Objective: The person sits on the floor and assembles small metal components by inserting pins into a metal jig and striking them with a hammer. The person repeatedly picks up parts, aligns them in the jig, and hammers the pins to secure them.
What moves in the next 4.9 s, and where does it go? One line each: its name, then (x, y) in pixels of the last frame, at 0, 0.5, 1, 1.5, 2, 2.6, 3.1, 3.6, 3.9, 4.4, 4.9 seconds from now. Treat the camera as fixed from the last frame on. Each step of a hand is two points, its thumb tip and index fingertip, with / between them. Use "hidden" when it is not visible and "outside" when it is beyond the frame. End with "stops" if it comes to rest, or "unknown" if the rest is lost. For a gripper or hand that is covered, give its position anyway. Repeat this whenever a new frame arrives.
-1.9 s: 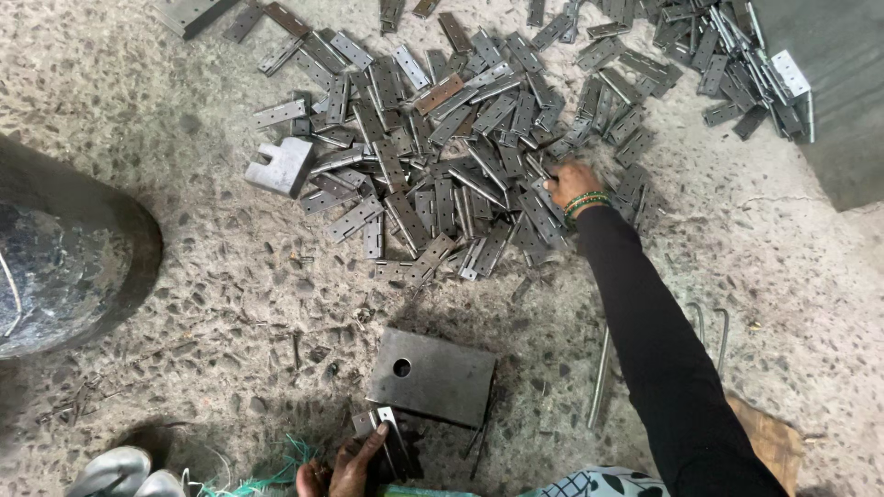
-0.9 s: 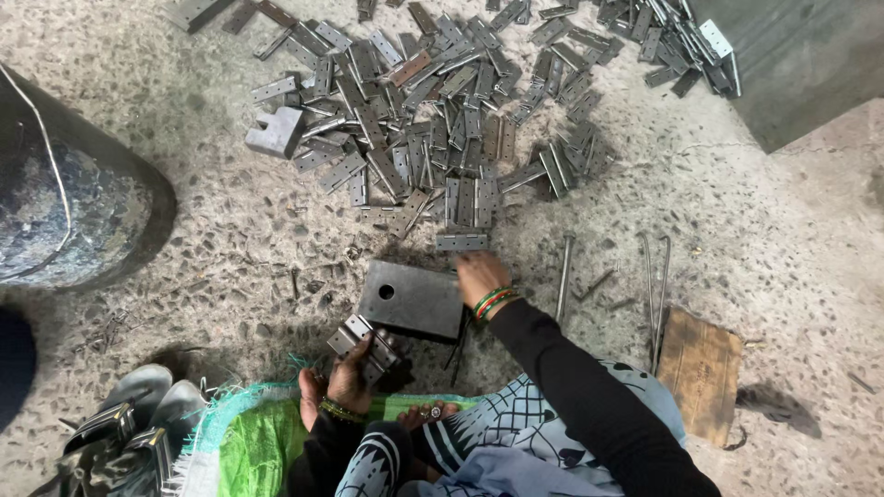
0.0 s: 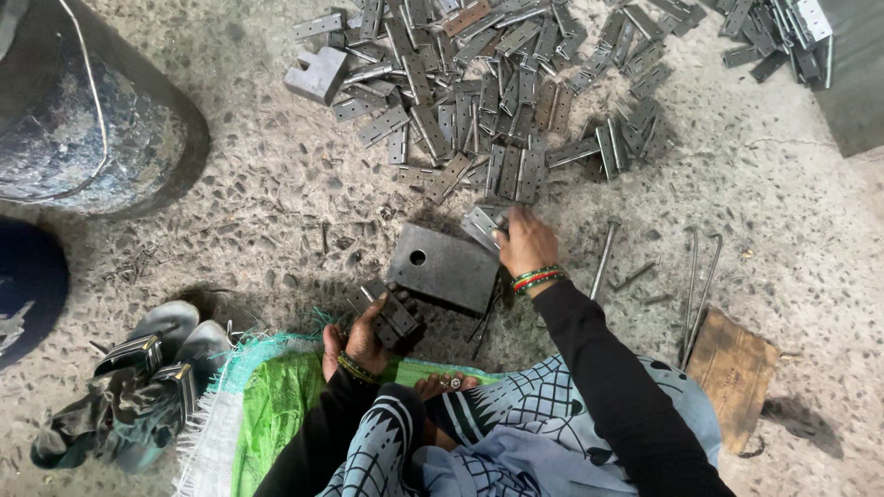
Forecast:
steel hinge: (483, 228) (462, 248) (440, 268) (428, 270) (407, 294) (379, 300) hidden hidden hidden hidden hidden
steel hinge: hidden (501, 238) (501, 238) (501, 238) (501, 238) (501, 238) (481, 225) hidden hidden hidden hidden
steel hinge: (497, 206) (497, 206) (497, 206) (497, 206) (497, 206) (497, 206) (497, 206) (491, 210) (485, 216) (478, 204) (438, 264)
right hand: (501, 235)/(511, 221) (510, 227)/(520, 217) (456, 268)/(446, 236) (436, 285)/(440, 273) (414, 307)/(423, 289) (416, 306)/(416, 297) (487, 247)/(490, 230) (502, 226)/(501, 200) (495, 226)/(499, 211) (476, 221)/(470, 198) (446, 282)/(452, 262)

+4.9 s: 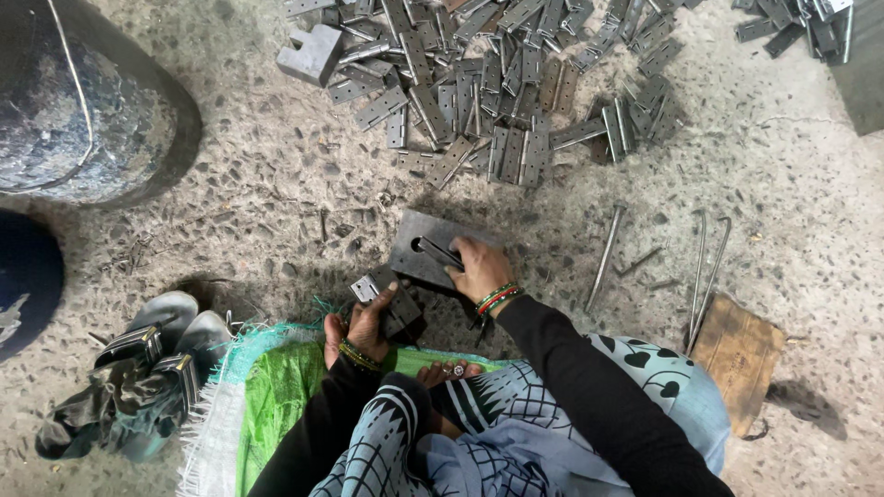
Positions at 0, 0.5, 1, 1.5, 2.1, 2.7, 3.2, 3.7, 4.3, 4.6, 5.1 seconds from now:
steel hinge: (441, 253) (409, 286) (408, 282) (395, 297) hidden hidden hidden hidden hidden hidden hidden
steel hinge: (512, 156) (512, 156) (512, 156) (512, 156) (505, 145) (445, 240) (397, 283) (400, 290) hidden hidden hidden
steel hinge: (497, 153) (497, 153) (497, 153) (497, 153) (497, 153) (497, 153) (499, 144) (491, 175) (451, 262) (464, 256) (462, 249)
left hand: (390, 291)/(395, 287) (393, 292)/(394, 287) (382, 291)/(389, 283) (377, 299)/(385, 289) (391, 299)/(395, 290) (382, 290)/(393, 281) (368, 295)/(388, 290) (384, 293)/(396, 283) (380, 291)/(395, 282) (371, 290)/(397, 286) (385, 289)/(387, 282)
right hand: (449, 270)/(454, 250) (409, 312)/(428, 275) (416, 287)/(428, 271) (516, 173)/(542, 157) (507, 183)/(521, 148) (455, 254)/(461, 237) (496, 163)/(521, 146) (505, 200)/(512, 185) (444, 284)/(446, 238) (396, 342)/(389, 313) (468, 258)/(478, 241)

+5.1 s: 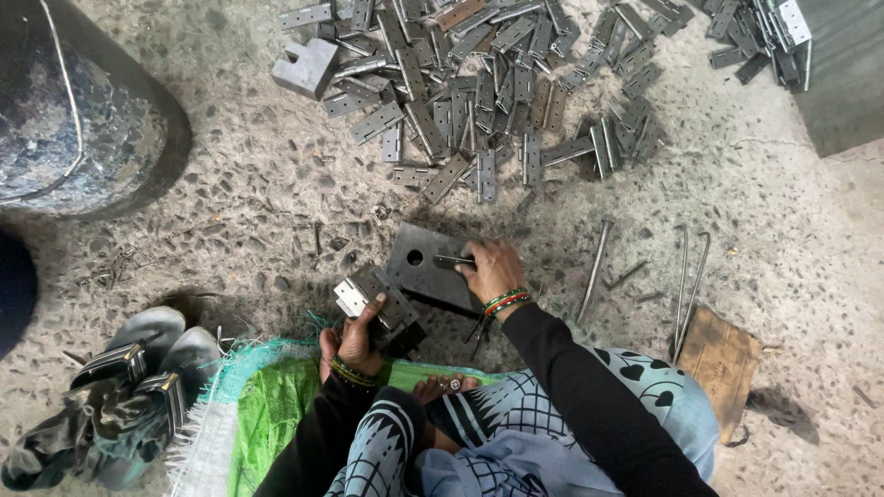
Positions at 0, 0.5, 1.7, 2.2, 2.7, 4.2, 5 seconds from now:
steel hinge: (454, 261) (384, 294) hidden hidden hidden hidden hidden
steel hinge: (486, 175) (486, 175) (452, 261) (415, 274) (394, 307) hidden hidden
steel hinge: hidden hidden (482, 167) (482, 167) (474, 175) (470, 252) (473, 238)
left hand: (378, 302)/(380, 294) (365, 305)/(388, 295) (373, 303)/(388, 293) (356, 302)/(382, 292) (373, 312)/(380, 301) (381, 310)/(389, 303) (382, 306)/(385, 295)
right hand: (460, 270)/(470, 253) (406, 301)/(409, 274) (471, 282)/(458, 245) (432, 276)/(437, 256) (494, 192)/(488, 162) (479, 258)/(470, 270) (489, 245)/(480, 263)

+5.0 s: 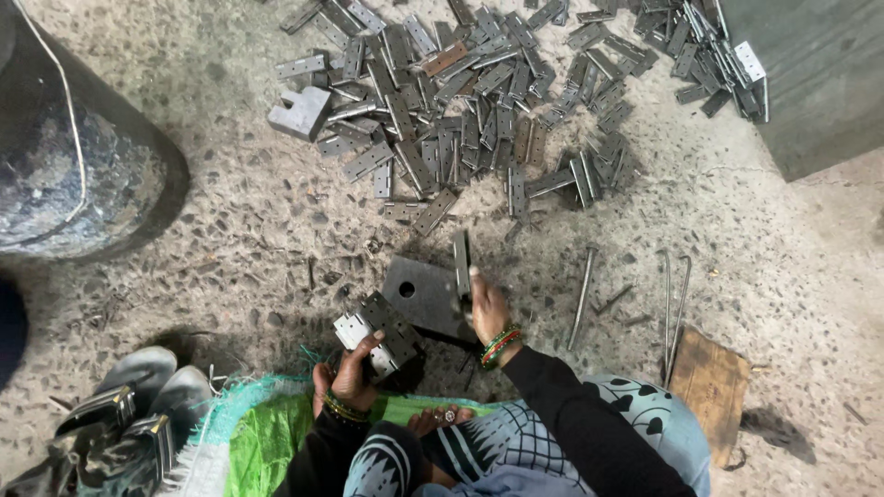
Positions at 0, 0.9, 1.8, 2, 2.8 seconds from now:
stack of metal hinges: (377, 335) (375, 333) (373, 328) (372, 329) (418, 285)
steel hinge: (461, 264) (391, 333) (407, 305) (386, 329) hidden
left hand: (375, 334)/(378, 322) (377, 333)/(380, 321) (362, 329)/(381, 322) (369, 332)/(379, 317) (441, 308)/(415, 262)
right hand: (477, 271)/(469, 288) (402, 348)/(425, 338) (418, 328)/(433, 330) (395, 368)/(402, 331) (448, 304)/(438, 265)

